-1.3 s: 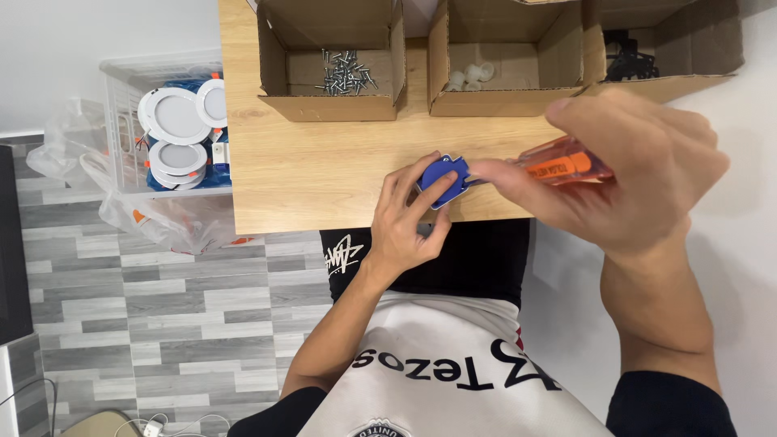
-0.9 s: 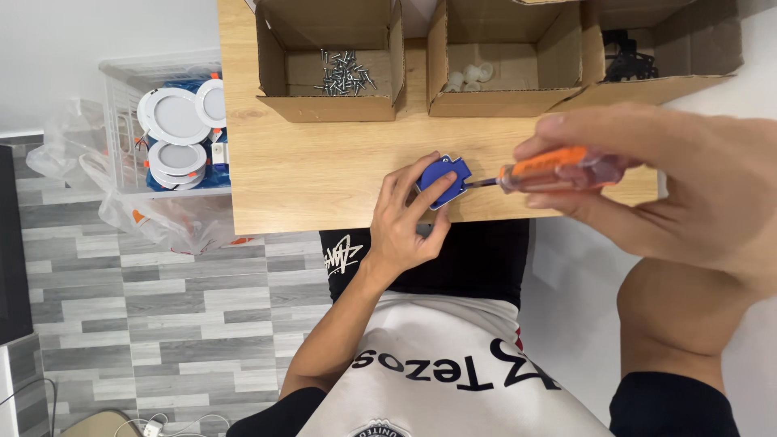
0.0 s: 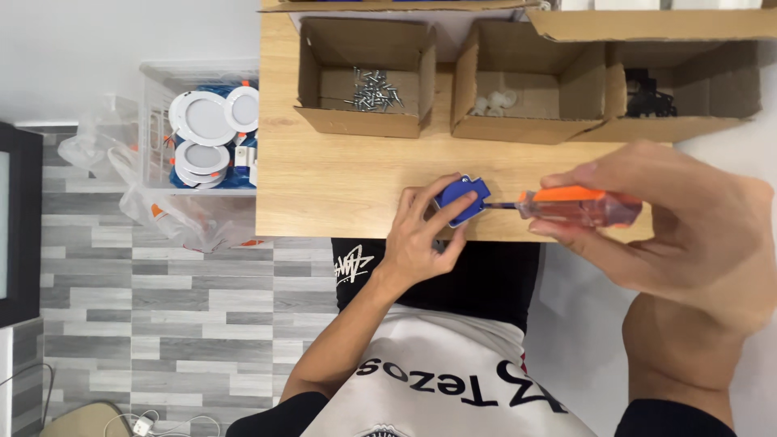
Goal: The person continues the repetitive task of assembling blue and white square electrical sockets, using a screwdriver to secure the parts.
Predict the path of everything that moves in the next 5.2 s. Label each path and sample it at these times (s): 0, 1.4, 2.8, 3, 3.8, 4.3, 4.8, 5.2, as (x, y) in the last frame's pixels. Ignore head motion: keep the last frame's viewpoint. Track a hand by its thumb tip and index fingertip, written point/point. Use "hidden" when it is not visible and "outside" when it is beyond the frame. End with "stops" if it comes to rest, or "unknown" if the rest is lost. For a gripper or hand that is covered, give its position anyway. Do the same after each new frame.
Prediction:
orange-handled screwdriver: (556, 206) (442, 83) (444, 101) (488, 137) (582, 269) (594, 255) (597, 250) (632, 255)
small silver screw: hidden (336, 51) (314, 76) (338, 101) (401, 218) (420, 217) (437, 215) (475, 243)
left hand: (467, 229)/(475, 201) (466, 208)/(484, 185) (483, 233)/(482, 194) (455, 221)/(434, 182) (414, 218)/(414, 202) (427, 222)/(427, 214) (438, 215)/(441, 211) (456, 240)/(487, 203)
right hand: (542, 230)/(559, 194) (452, 100)/(471, 95) (467, 118)/(497, 108) (520, 156)/(562, 151) (627, 299)/(685, 306) (644, 282)/(697, 281) (637, 273)/(685, 277) (680, 279)/(668, 236)

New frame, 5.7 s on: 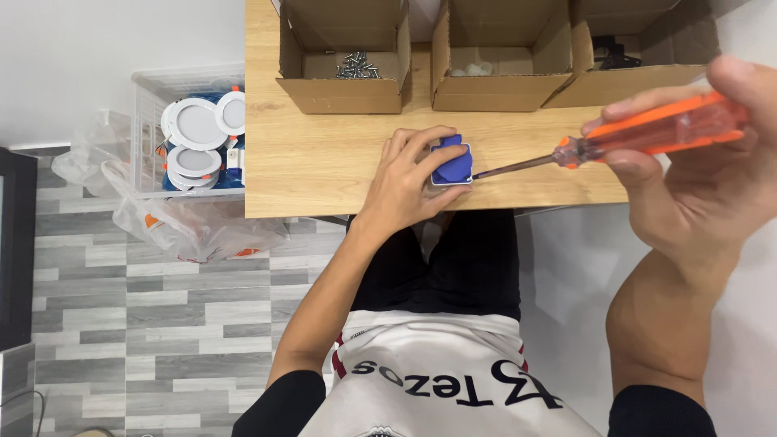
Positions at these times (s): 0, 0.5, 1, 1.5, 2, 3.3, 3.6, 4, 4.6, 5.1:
orange-handled screwdriver: (613, 141) (579, 115) (575, 117) (578, 122) (574, 105) (563, 105) (572, 115) (568, 105) (570, 112) (563, 119)
left hand: (472, 193)/(463, 153) (487, 189)/(469, 154) stops
right hand: (617, 147)/(719, 72) (592, 134)/(648, 28) (522, 105)/(611, 43) (592, 145)/(597, 48) (523, 93)/(601, 32) (542, 106)/(562, 42) (579, 137)/(574, 52) (524, 104)/(587, 54) (573, 136)/(577, 60) (519, 95)/(579, 56)

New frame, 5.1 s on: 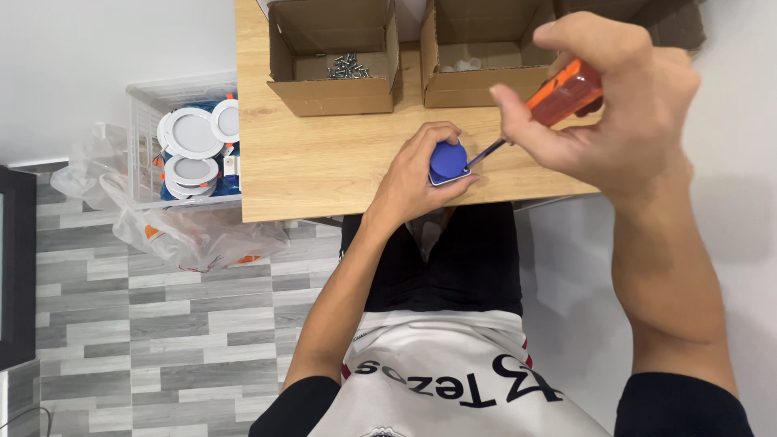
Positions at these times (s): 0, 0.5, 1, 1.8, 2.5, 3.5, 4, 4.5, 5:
orange-handled screwdriver: (544, 107) (550, 105) (552, 99) (544, 103) (538, 103) (533, 100) (523, 128) (594, 124) (380, 11)
left hand: (480, 186)/(458, 151) (478, 185)/(458, 150) (480, 186)/(458, 151) (482, 187)/(459, 150) (481, 186)/(459, 150) (480, 186)/(459, 150) (478, 181)/(455, 147) (478, 180)/(455, 144) (477, 178)/(446, 135)
right hand: (500, 86)/(555, 44) (567, 120)/(554, 50) (505, 88)/(574, 45) (497, 119)/(547, 58) (533, 139)/(541, 50) (515, 137)/(544, 47) (511, 139)/(545, 74) (627, 152)/(584, 129) (400, 31)/(420, 10)

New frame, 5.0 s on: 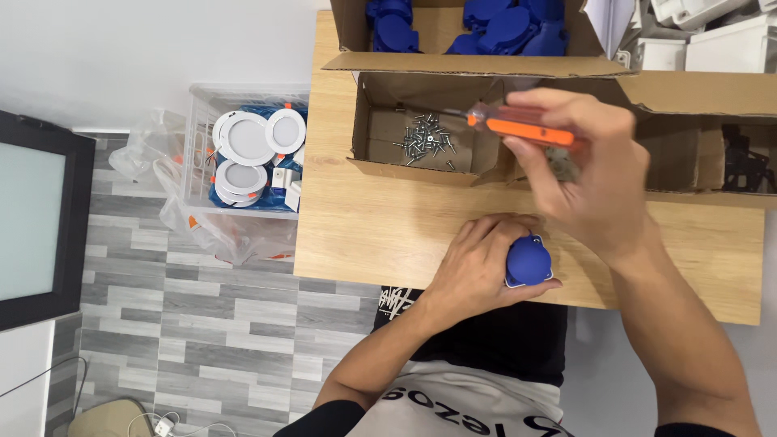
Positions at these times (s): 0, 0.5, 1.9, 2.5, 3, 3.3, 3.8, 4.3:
orange-handled screwdriver: (495, 121) (486, 128) (626, 368) (614, 408) (612, 408) outside outside (743, 415)
blue and white square socket: (528, 261) (529, 262) (526, 282) (526, 282) (526, 282) (526, 282) (524, 280) (518, 281)
small silver screw: (399, 107) (392, 116) (480, 317) (479, 351) (482, 373) (506, 421) (552, 401) (562, 390)
left hand: (559, 294)/(531, 238) (564, 296)/(533, 237) (485, 336)/(488, 328) (475, 360)/(479, 357) (480, 376)/(486, 369) (505, 395)/(517, 384) (524, 308)/(554, 280) (543, 318)/(540, 266)
right hand: (514, 146)/(546, 133) (506, 148)/(539, 132) (675, 414)/(732, 422) outside outside/(679, 428) outside outside outside

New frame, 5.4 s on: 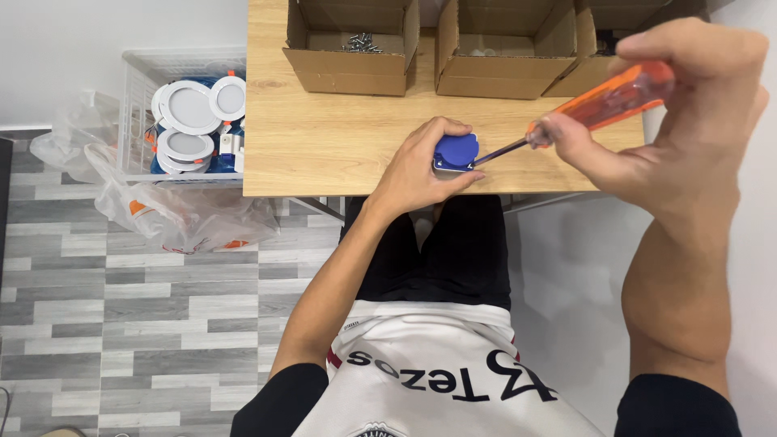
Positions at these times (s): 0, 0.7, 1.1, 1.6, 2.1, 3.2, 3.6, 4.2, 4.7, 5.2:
orange-handled screwdriver: (578, 117) (584, 113) (577, 115) (577, 120) (578, 116) (571, 115) (576, 121) (570, 117) (577, 106) (559, 101)
right hand: (538, 124)/(634, 53) (587, 139)/(611, 40) (525, 116)/(608, 50) (594, 129)/(601, 47) (521, 106)/(605, 60) (507, 120)/(607, 50) (580, 150)/(580, 64) (513, 125)/(586, 66) (557, 137)/(591, 64) (502, 116)/(577, 38)

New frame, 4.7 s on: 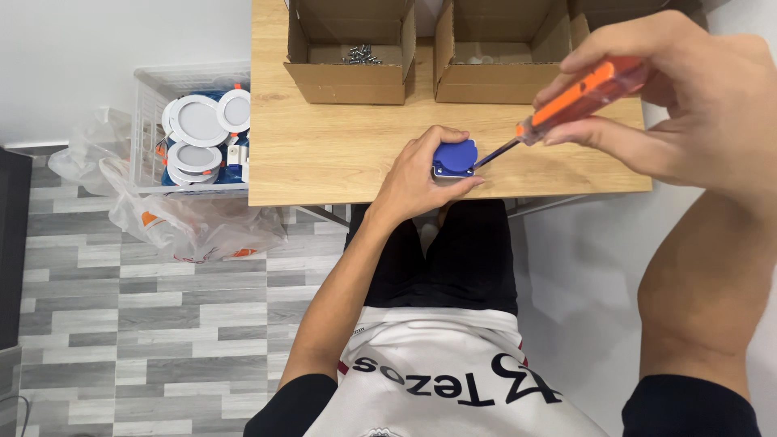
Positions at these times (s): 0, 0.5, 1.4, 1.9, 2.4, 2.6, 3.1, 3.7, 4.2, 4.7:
orange-handled screwdriver: (563, 110) (546, 105) (541, 108) (540, 108) (544, 105) (549, 112) (542, 101) (550, 106) (567, 106) (559, 119)
right hand: (545, 141)/(574, 69) (491, 122)/(560, 44) (499, 114)/(553, 51) (503, 122)/(558, 59) (530, 104)/(548, 46) (542, 141)/(541, 66) (488, 106)/(544, 56) (492, 109)/(568, 57) (535, 81)/(594, 52) (522, 133)/(603, 72)

